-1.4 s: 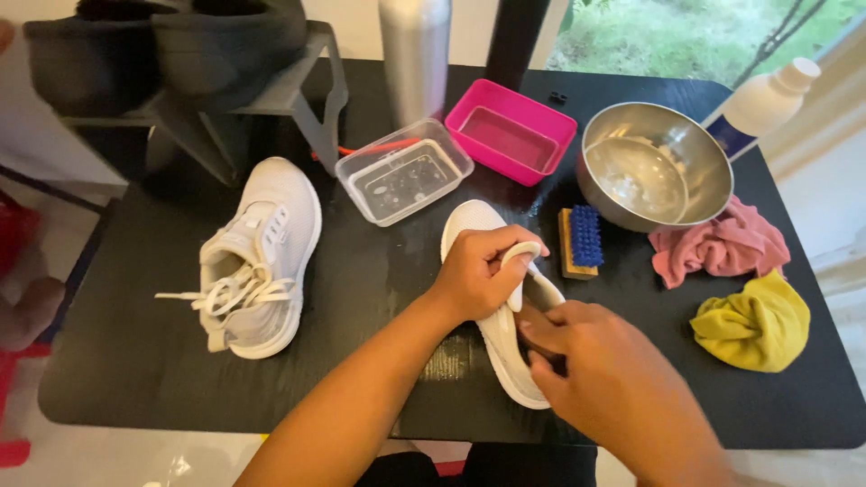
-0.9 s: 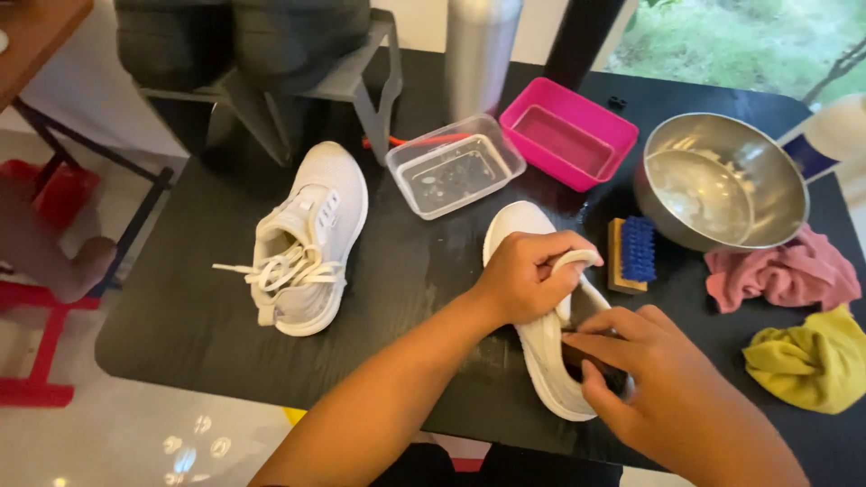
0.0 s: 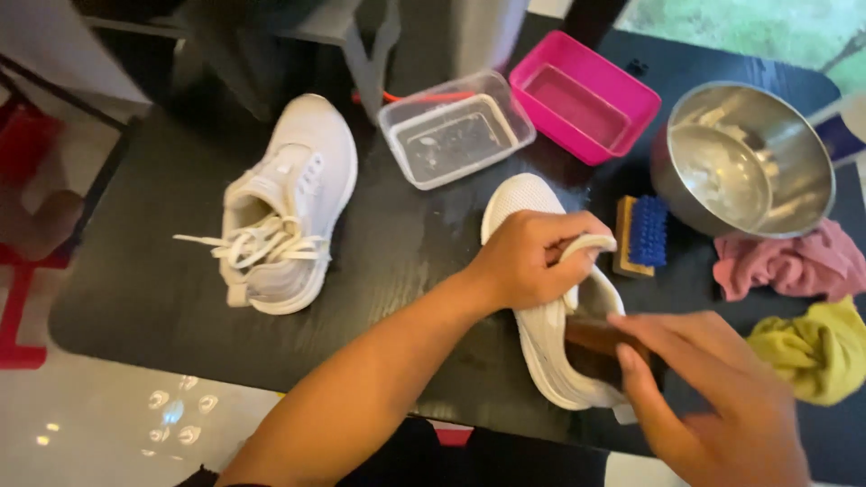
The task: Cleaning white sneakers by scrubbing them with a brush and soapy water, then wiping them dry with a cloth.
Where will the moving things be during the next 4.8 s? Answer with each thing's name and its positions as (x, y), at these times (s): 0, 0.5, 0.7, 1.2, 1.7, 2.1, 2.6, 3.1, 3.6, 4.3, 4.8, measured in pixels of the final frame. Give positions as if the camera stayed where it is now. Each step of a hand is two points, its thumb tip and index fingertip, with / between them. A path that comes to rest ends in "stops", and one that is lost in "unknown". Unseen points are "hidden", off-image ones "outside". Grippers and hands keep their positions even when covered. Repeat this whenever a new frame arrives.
wooden brush with dark bristles: (606, 348) (604, 352) (617, 356) (630, 372) (615, 375) (609, 376) (643, 385) (633, 365) (641, 396) (727, 366) (698, 356)
right hand: (626, 353)/(616, 321) (596, 334)/(594, 315) (627, 343)/(618, 326) (652, 396)/(632, 346) (599, 380)/(582, 341) (603, 368)/(580, 350) (653, 378)/(627, 354) (632, 380)/(614, 347) (667, 389)/(647, 356) (770, 380)/(745, 361) (679, 384)/(700, 354)

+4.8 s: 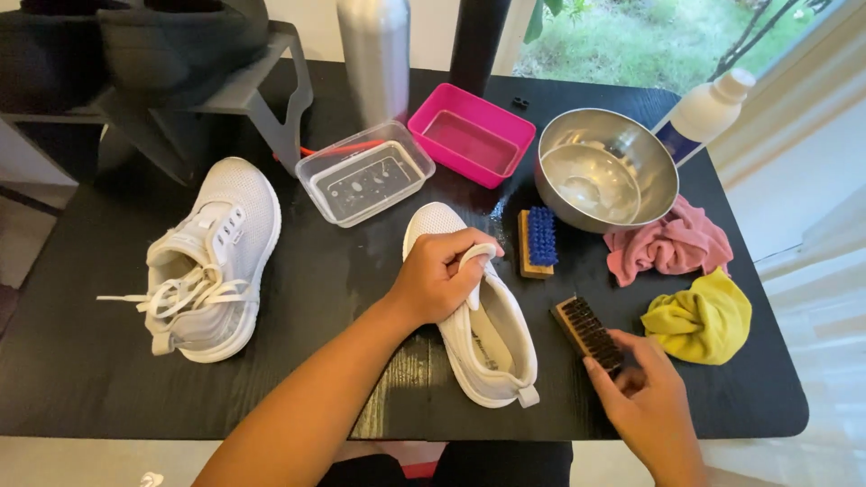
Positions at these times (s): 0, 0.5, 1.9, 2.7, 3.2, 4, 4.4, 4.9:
yellow cloth: (700, 319) (686, 315) (474, 368) (492, 304) (476, 360) (494, 314) (503, 347) (486, 349)
left hand: (481, 259)/(499, 259) (480, 256)/(496, 257) (467, 239)/(462, 274) (469, 232)/(479, 277) (469, 243)/(485, 279) (469, 251)/(479, 275) (476, 253)/(487, 280) (482, 247)/(487, 287)
right hand: (589, 367)/(605, 338) (678, 342)/(703, 320) (449, 359)/(495, 364) (457, 332)/(508, 330) (450, 417)/(477, 336) (489, 355)/(502, 284) (491, 387)/(486, 361) (447, 462)/(502, 377)

